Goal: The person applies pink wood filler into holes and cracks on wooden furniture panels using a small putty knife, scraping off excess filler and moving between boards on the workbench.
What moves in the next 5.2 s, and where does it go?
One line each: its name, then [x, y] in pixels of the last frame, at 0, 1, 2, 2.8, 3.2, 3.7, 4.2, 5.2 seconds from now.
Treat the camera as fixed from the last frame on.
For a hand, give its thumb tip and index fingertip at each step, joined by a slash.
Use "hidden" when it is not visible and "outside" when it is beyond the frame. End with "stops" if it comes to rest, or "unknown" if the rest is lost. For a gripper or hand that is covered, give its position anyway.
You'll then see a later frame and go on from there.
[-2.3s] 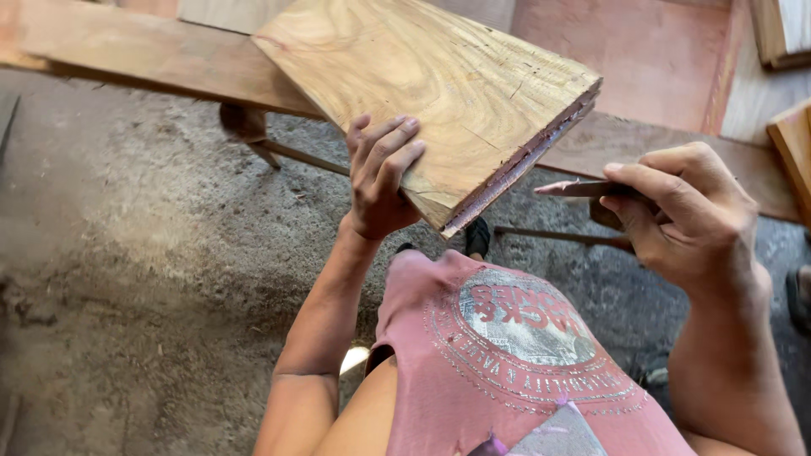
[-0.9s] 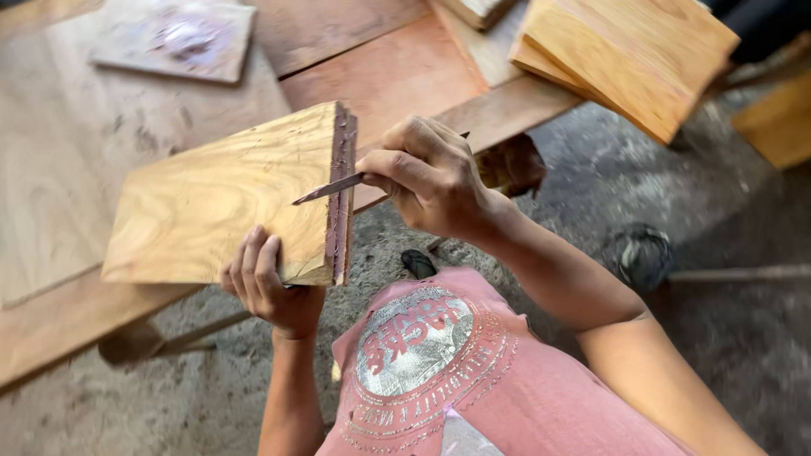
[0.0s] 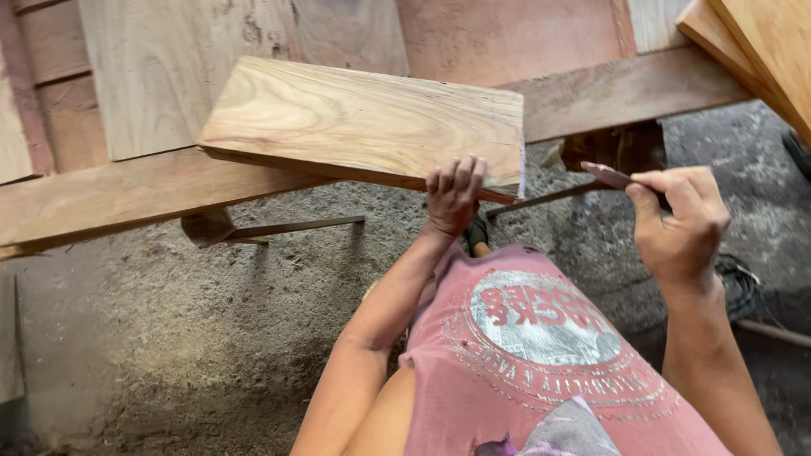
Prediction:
light wooden board with grooved end: [367, 127] [363, 127] [342, 147] [388, 136] [412, 134] [430, 132] [442, 125] [466, 89]
small dark-handled putty knife: [626, 184] [577, 182] [500, 203] [587, 165] [567, 177] [533, 194] [532, 201] [638, 144]
left hand: [471, 177]/[480, 156] [448, 205]/[436, 149] [406, 240]/[383, 189] [470, 205]/[428, 151] [469, 194]/[425, 147] [474, 198]/[435, 139] [489, 193]/[453, 131] [464, 165]/[457, 152]
right hand: [636, 186]/[643, 183] [583, 184]/[590, 179] [515, 215]/[517, 209] [589, 178]/[601, 163] [576, 184]/[575, 178] [542, 203]/[531, 194] [531, 196]/[524, 176] [640, 149]/[636, 139]

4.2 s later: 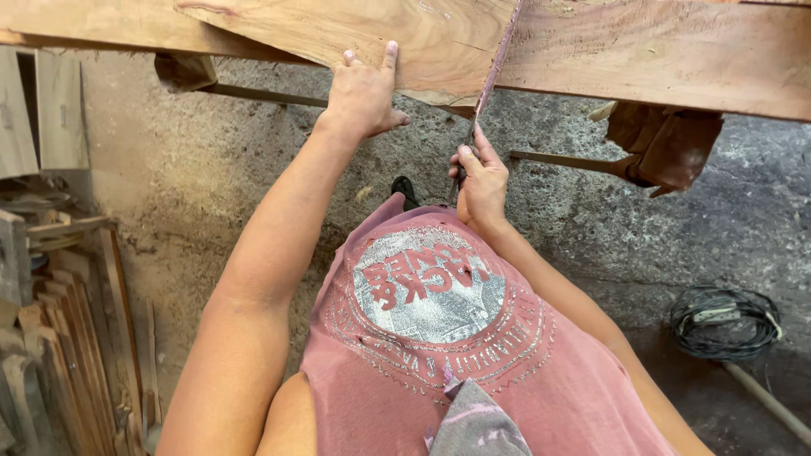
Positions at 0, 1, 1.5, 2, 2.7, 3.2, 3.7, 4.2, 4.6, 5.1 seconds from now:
light wooden board with grooved end: [355, 19] outside outside outside [383, 31] [387, 45] outside [329, 8] [353, 28] [348, 20]
small dark-handled putty knife: [465, 149] [608, 125] [599, 76] [545, 128] [531, 155] [514, 144] [507, 98] [459, 112] [450, 118] [449, 115]
left hand: [412, 124]/[392, 32] [400, 80]/[397, 62] [370, 31]/[397, 58] outside/[237, 7] [284, 66]/[291, 73] [305, 100]/[302, 94] [247, 71]/[260, 60] [241, 46]/[253, 63] [196, 76]/[230, 83] [331, 103]/[346, 103]
right hand: [462, 144]/[472, 118] [607, 133]/[609, 117] [601, 86]/[599, 73] [545, 140]/[543, 133] [527, 168]/[526, 165] [517, 142]/[520, 131] [509, 109]/[509, 96] [466, 111]/[464, 102] [458, 112]/[453, 102] [454, 108]/[449, 97]

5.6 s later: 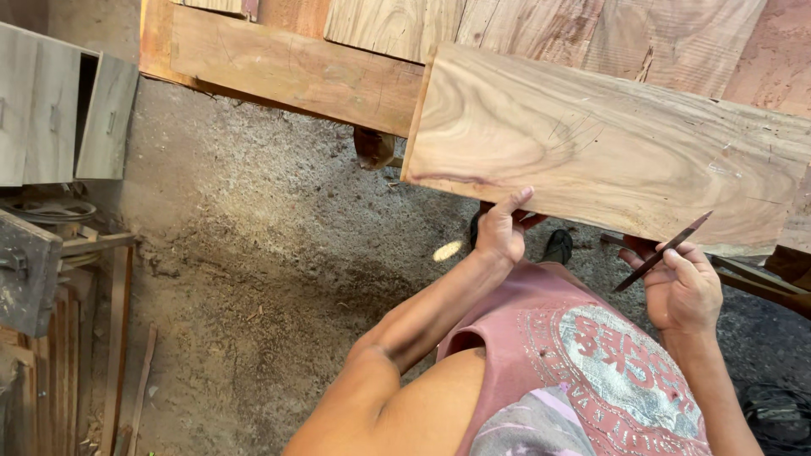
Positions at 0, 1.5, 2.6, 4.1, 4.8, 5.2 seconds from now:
light wooden board with grooved end: [608, 149] [591, 118] [583, 107] [588, 99] stops
small dark-handled putty knife: [661, 252] outside [795, 155] stops
left hand: [525, 190]/[523, 185] [585, 182]/[547, 100] [571, 176]/[529, 97] [549, 169]/[526, 130] [555, 178]/[533, 126] [556, 177]/[531, 128]
right hand: [669, 250]/[666, 246] outside outside/[808, 151] [809, 149]/[797, 156] [810, 153]/[805, 157] outside/[802, 159]

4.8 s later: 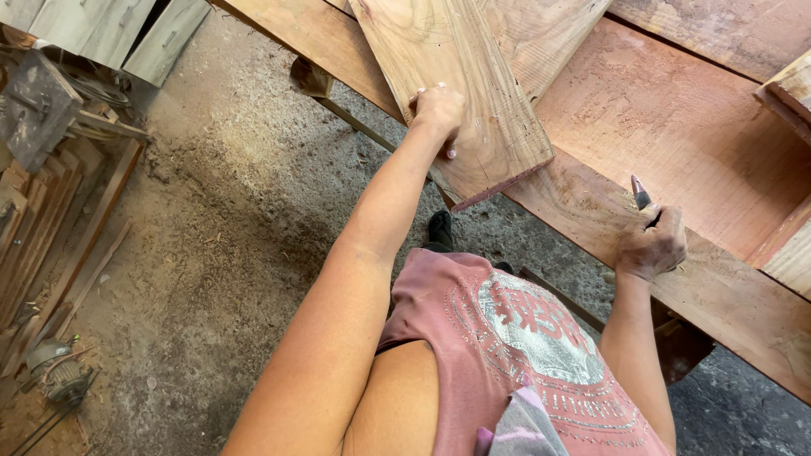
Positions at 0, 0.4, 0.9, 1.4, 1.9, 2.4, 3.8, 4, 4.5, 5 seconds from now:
left hand: [448, 160]/[446, 113] [449, 159]/[444, 114] [446, 160]/[444, 112] [448, 162]/[447, 114] [449, 165]/[445, 113] [448, 156]/[446, 111] [461, 126]/[449, 94] [461, 158]/[442, 80] [460, 138]/[415, 107] [457, 138]/[437, 133]

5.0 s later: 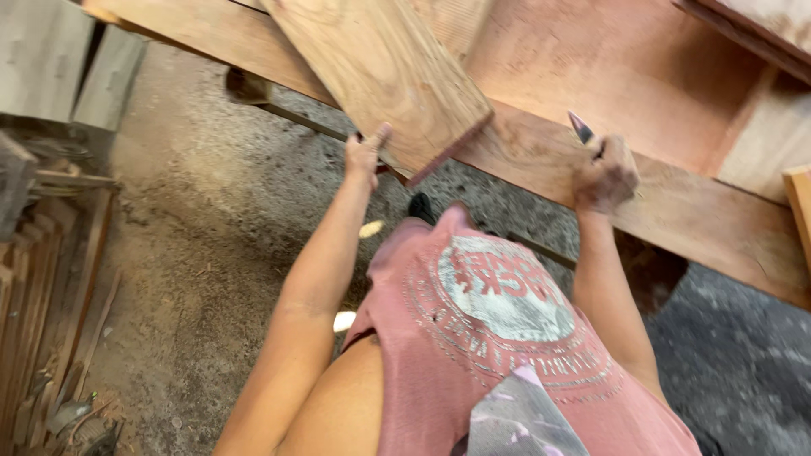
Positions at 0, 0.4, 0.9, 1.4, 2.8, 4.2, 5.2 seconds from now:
light wooden board with grooved end: [374, 61] [365, 52] [365, 52] [364, 43] [293, 28] [280, 42] [258, 15]
small dark-handled putty knife: [587, 136] [593, 133] [596, 129] [598, 128] [553, 174] [389, 64] [353, 55]
left hand: [394, 114]/[376, 114] [326, 101]/[321, 99] [369, 84]/[343, 76] [393, 109]/[355, 113] [319, 116]/[343, 106] [292, 145]/[327, 125] [336, 71]/[339, 66]
right hand: [601, 129]/[600, 138] [608, 133]/[606, 139] [606, 132]/[607, 143] [611, 126]/[611, 139] [548, 186]/[551, 185] [373, 60]/[380, 70] [330, 89]/[346, 70]

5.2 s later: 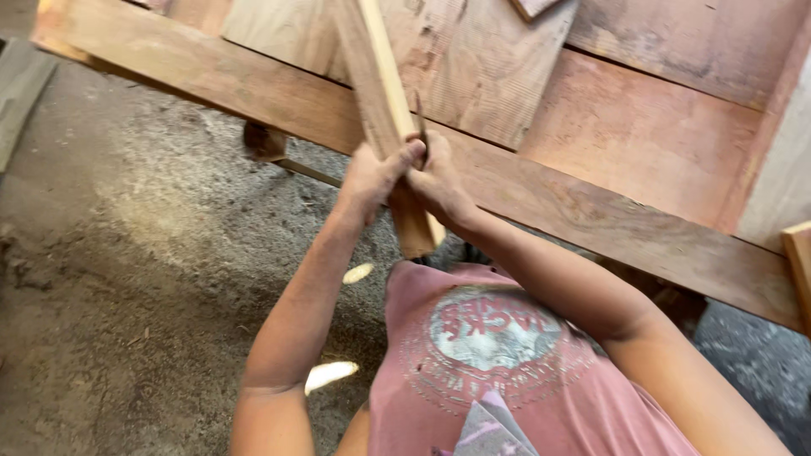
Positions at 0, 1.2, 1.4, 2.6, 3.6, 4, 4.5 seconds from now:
light wooden board with grooved end: [384, 101] [365, 81] [364, 79] [375, 88] [362, 121] stops
small dark-handled putty knife: [421, 127] outside outside [410, 177] [375, 219] [382, 195] [384, 205]
left hand: [418, 146]/[404, 135] [352, 162]/[312, 148] [353, 164]/[313, 148] [364, 219]/[300, 213] [364, 209]/[304, 203] stops
right hand: [396, 157]/[408, 139] outside outside [426, 177]/[412, 172] [400, 222]/[374, 221] [408, 197]/[384, 193] [405, 214]/[381, 206]

